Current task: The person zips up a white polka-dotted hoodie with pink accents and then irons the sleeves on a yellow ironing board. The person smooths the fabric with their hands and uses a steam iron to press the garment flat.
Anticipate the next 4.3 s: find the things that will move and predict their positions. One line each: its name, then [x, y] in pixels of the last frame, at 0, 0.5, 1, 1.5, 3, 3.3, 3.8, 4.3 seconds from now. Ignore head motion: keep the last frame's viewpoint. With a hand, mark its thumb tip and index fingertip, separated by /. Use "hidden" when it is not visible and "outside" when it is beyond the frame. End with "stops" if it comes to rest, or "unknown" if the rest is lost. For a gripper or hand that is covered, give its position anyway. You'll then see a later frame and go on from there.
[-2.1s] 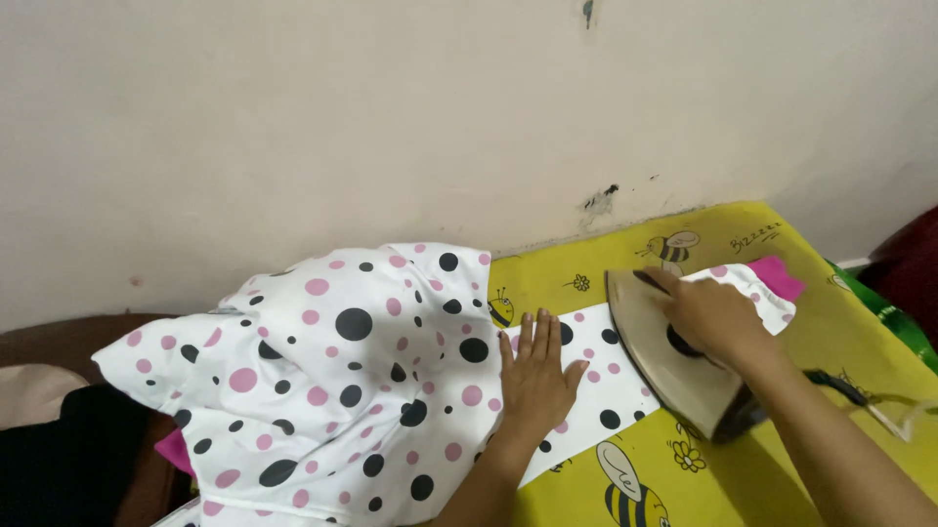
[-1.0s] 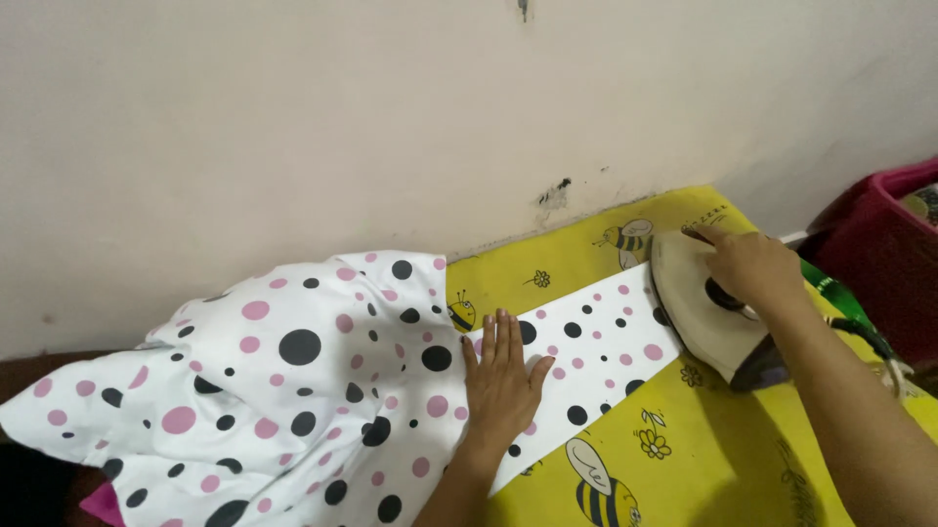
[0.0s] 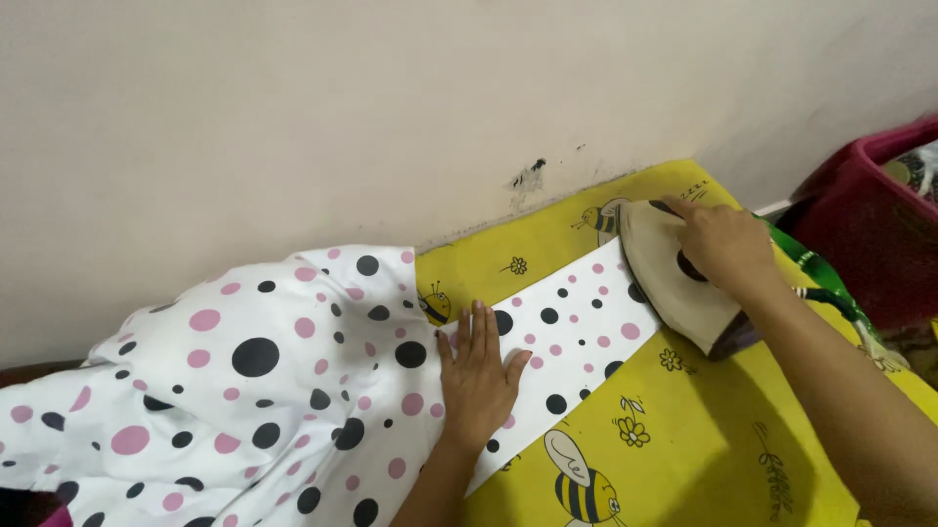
cream and purple iron: [684, 275] [686, 274] [759, 378] [722, 292] [724, 315] [702, 286] [571, 345] [501, 356]
white polka-dotted hoodie: [290, 398] [290, 398] [290, 398] [290, 398] [290, 398] [290, 398] [277, 412] [278, 418]
left hand: [526, 352]/[487, 310] [526, 353]/[487, 310] [525, 355]/[486, 312] [523, 354]/[486, 311] [525, 357]/[486, 314] [525, 379]/[489, 332] [460, 362]/[448, 325] [360, 340]/[376, 312]
right hand: [702, 234]/[661, 204] [693, 223]/[666, 197] [734, 328]/[694, 290] [722, 241]/[691, 210] [713, 257]/[704, 221] [691, 239]/[674, 208] [550, 312]/[571, 298] [458, 369]/[485, 331]

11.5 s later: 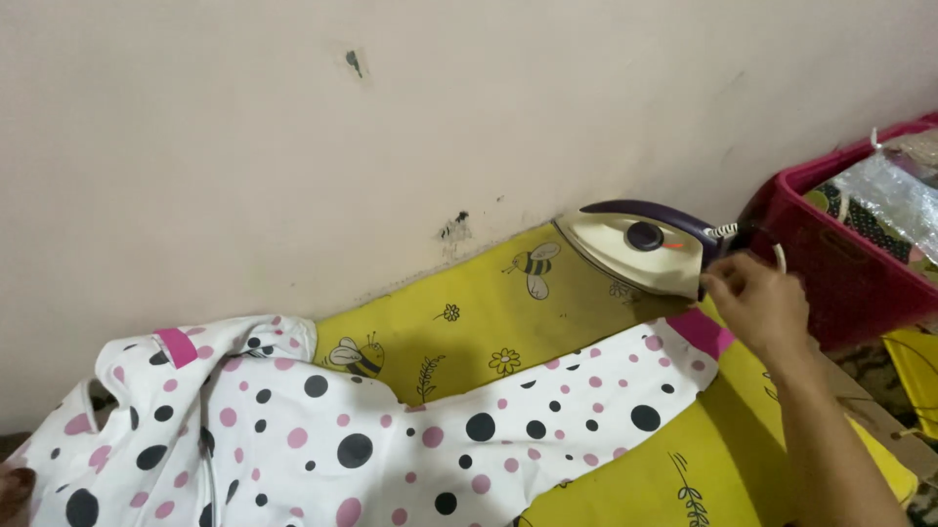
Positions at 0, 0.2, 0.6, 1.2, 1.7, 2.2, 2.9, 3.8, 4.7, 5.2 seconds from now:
cream and purple iron: [639, 250] [639, 250] [639, 250] [639, 250] [622, 260] stops
white polka-dotted hoodie: hidden [285, 442] [297, 441] [290, 440] [294, 432] [300, 430] [291, 449] stops
right hand: [718, 270]/[723, 263] [686, 335]/[705, 322] [709, 321]/[725, 316] [683, 311]/[706, 306] [619, 219]/[656, 229] [677, 299]/[705, 314] [589, 399]/[587, 352] [647, 362]/[646, 330] [653, 355]/[647, 334] [657, 352]/[652, 331]

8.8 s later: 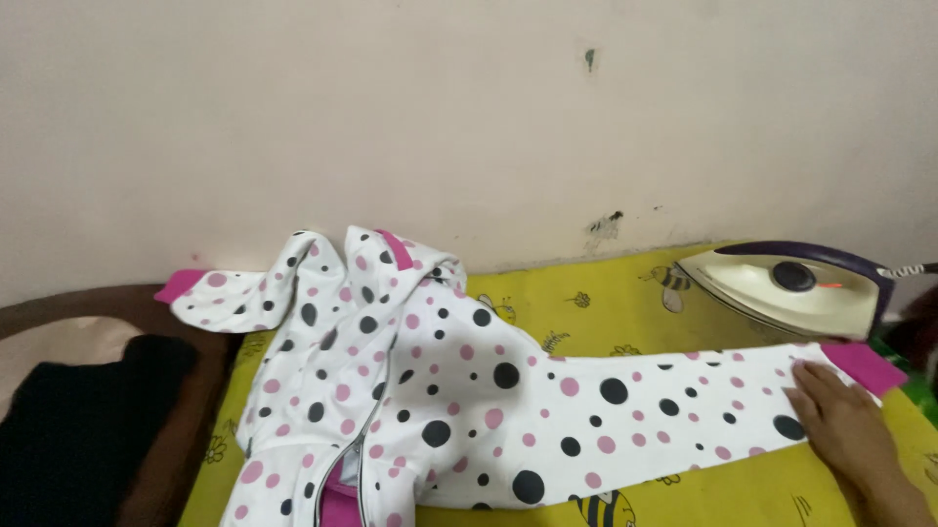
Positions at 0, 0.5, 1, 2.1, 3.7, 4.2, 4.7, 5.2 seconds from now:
cream and purple iron: [788, 288] [788, 288] [788, 288] [809, 381] [638, 408] [566, 386] [551, 434] [723, 389]
white polka-dotted hoodie: [418, 388] [437, 363] [415, 358] stops
right hand: [789, 390]/[794, 364] [752, 354]/[745, 349] [870, 319]/[876, 293] [845, 362]/[815, 305] [593, 396]/[636, 371] [526, 403]/[555, 368] [512, 483]/[543, 430] [682, 384]/[725, 370]

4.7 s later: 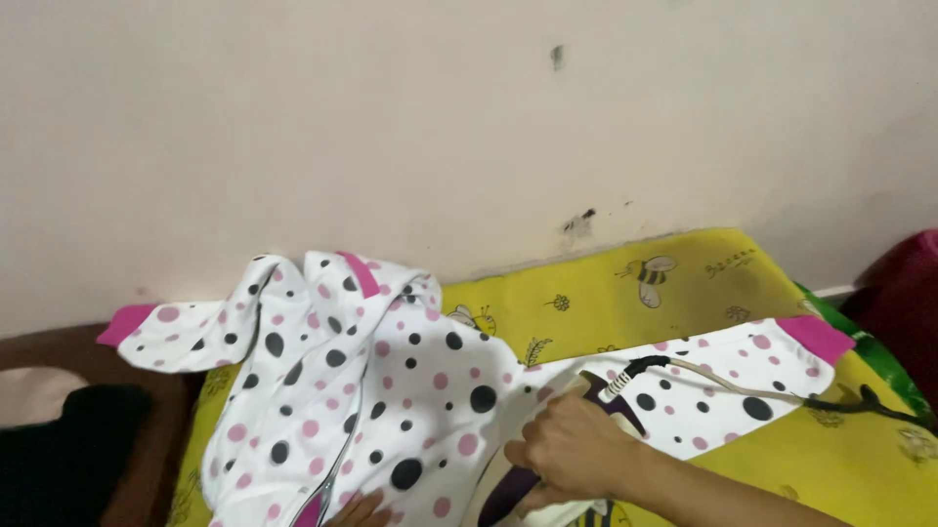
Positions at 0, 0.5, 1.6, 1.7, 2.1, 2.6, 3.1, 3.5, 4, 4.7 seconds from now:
cream and purple iron: [554, 461] [723, 398] [625, 418] [607, 399] [557, 404] [748, 438] [834, 456] [817, 410] [837, 349] [816, 414]
white polka-dotted hoodie: [393, 410] [393, 410] [394, 405] [403, 383] stops
right hand: [517, 517]/[545, 456] [679, 393]/[720, 374] [583, 409]/[618, 386] [564, 390]/[598, 368] [516, 415]/[541, 379] [711, 386]/[757, 374] [802, 388]/[851, 392] [798, 352]/[837, 352] [812, 301]/[855, 305] [807, 346]/[844, 362]

